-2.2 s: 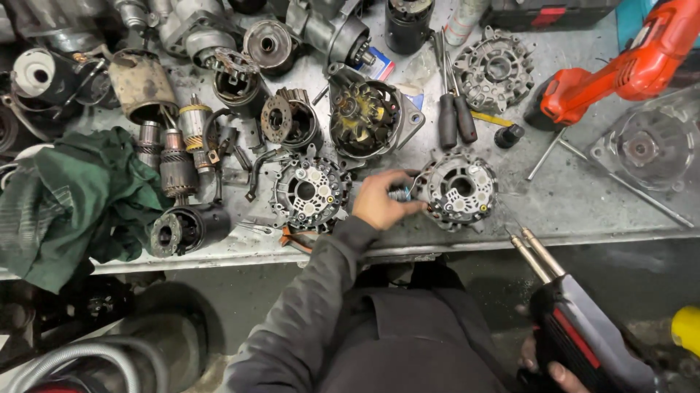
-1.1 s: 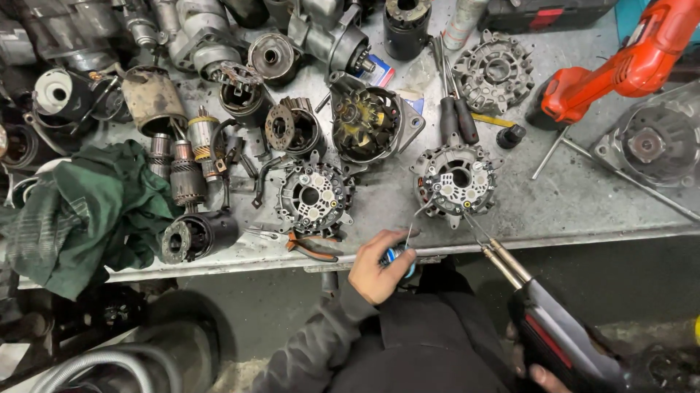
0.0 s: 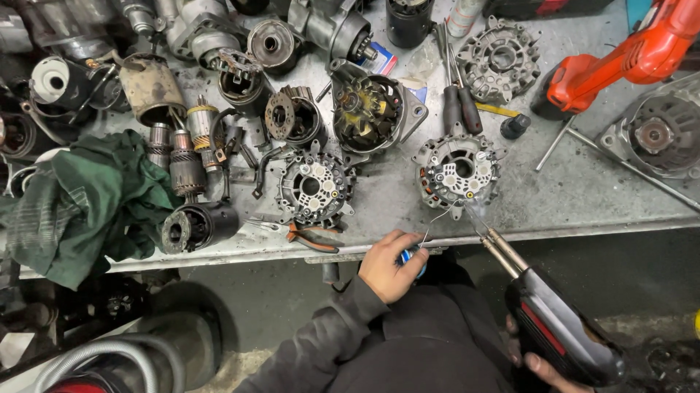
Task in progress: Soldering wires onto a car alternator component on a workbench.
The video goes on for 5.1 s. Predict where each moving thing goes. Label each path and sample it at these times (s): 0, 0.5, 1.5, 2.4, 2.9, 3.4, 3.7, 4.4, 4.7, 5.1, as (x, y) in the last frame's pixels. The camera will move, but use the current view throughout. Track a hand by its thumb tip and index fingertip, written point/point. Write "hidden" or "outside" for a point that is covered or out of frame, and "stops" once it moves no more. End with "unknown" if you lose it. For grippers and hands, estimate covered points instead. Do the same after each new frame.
blue spool of solder wire: (410, 259) (411, 259) (411, 255) (410, 253) (405, 245) stops
left hand: (423, 254)/(421, 237) (425, 254)/(423, 239) (426, 253)/(423, 239) (425, 253)/(422, 231) (419, 244)/(420, 223) (417, 239)/(417, 223) (416, 238)/(416, 225) (418, 237)/(416, 222) (420, 239)/(420, 224) (422, 240)/(422, 225)

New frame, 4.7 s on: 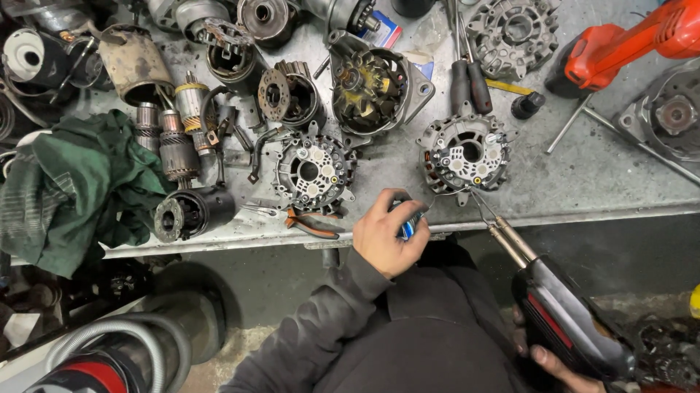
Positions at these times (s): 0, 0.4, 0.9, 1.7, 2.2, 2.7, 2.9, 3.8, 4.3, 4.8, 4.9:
blue spool of solder wire: (407, 228) (407, 229) (409, 230) (402, 215) (403, 211) (406, 211) (406, 210) (409, 211) (406, 210) stops
black and red soldering gun: (557, 307) (555, 308) (556, 308) (562, 310) (561, 307) (561, 307) (560, 306) (561, 308) (571, 312) (582, 304) (585, 304)
left hand: (423, 223)/(423, 208) (425, 225)/(426, 209) (426, 225)/(425, 209) (417, 210)/(418, 200) (418, 203)/(416, 192) (421, 202)/(420, 193) (421, 202)/(420, 193) (424, 204)/(421, 193) (421, 203)/(419, 192) (411, 226)/(411, 185) (410, 228)/(414, 187)
right hand: (531, 349)/(536, 294) (528, 352)/(538, 279) (527, 352)/(538, 283) (535, 352)/(535, 293) (537, 351)/(537, 295) (535, 352)/(530, 291) (535, 354)/(530, 292) (536, 355)/(533, 292) (545, 357)/(544, 302) (560, 350)/(544, 297) (563, 347)/(551, 291)

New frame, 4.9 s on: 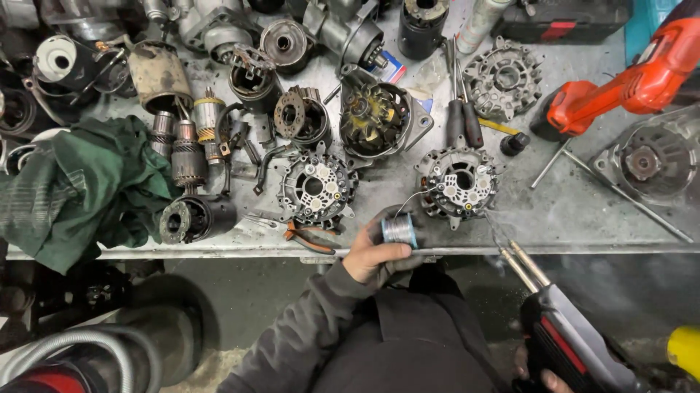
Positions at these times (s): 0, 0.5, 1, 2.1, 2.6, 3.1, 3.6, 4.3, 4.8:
blue spool of solder wire: (398, 231) (398, 241) (414, 283) (431, 297) (436, 294) (437, 291) (441, 290) stops
black and red soldering gun: (564, 333) (564, 341) (585, 351) (579, 322) (582, 329) (583, 327) stops
left hand: (405, 248)/(409, 211) (397, 236)/(413, 219) (422, 275)/(427, 246) (447, 285)/(443, 274) (453, 284)/(449, 276) (455, 281)/(450, 273) (458, 281)/(454, 272) stops
right hand: (545, 374)/(533, 321) outside/(546, 341) outside/(556, 338) (572, 367)/(555, 310) (576, 377)/(561, 319) (575, 374)/(561, 315) (577, 373)/(562, 315) stops

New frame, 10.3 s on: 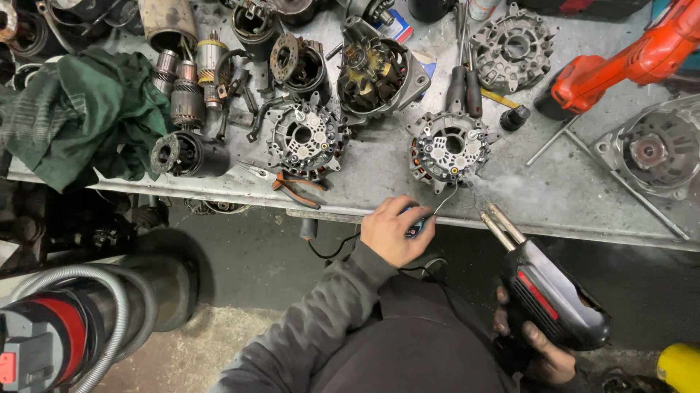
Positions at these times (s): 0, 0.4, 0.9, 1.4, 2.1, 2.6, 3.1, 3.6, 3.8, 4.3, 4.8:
blue spool of solder wire: (415, 226) (415, 225) (414, 224) (407, 213) (415, 165) (376, 117) (384, 180) (385, 196) stops
black and red soldering gun: (546, 288) (544, 287) (546, 288) (555, 291) (570, 283) (560, 297) (537, 275) (538, 280) (534, 280) stops
alternator housing with rectifier and copper windings: (450, 148) (450, 148) (450, 148) (450, 148) (450, 125) (455, 134) stops
left hand: (431, 220)/(427, 212) (432, 219)/(428, 212) (432, 216)/(426, 211) (431, 208)/(419, 196) (444, 178)/(414, 154) (403, 125)/(386, 105) (391, 183)/(397, 161) (396, 189)/(402, 175) stops
right hand: (529, 329)/(522, 276) (530, 328)/(522, 274) (529, 328)/(521, 275) (540, 329)/(523, 276) (544, 317)/(533, 272) (528, 329)/(523, 277) (521, 306)/(517, 253) (516, 321)/(513, 263) (514, 322)/(510, 266) (508, 320)/(516, 260) (503, 322)/(509, 261)

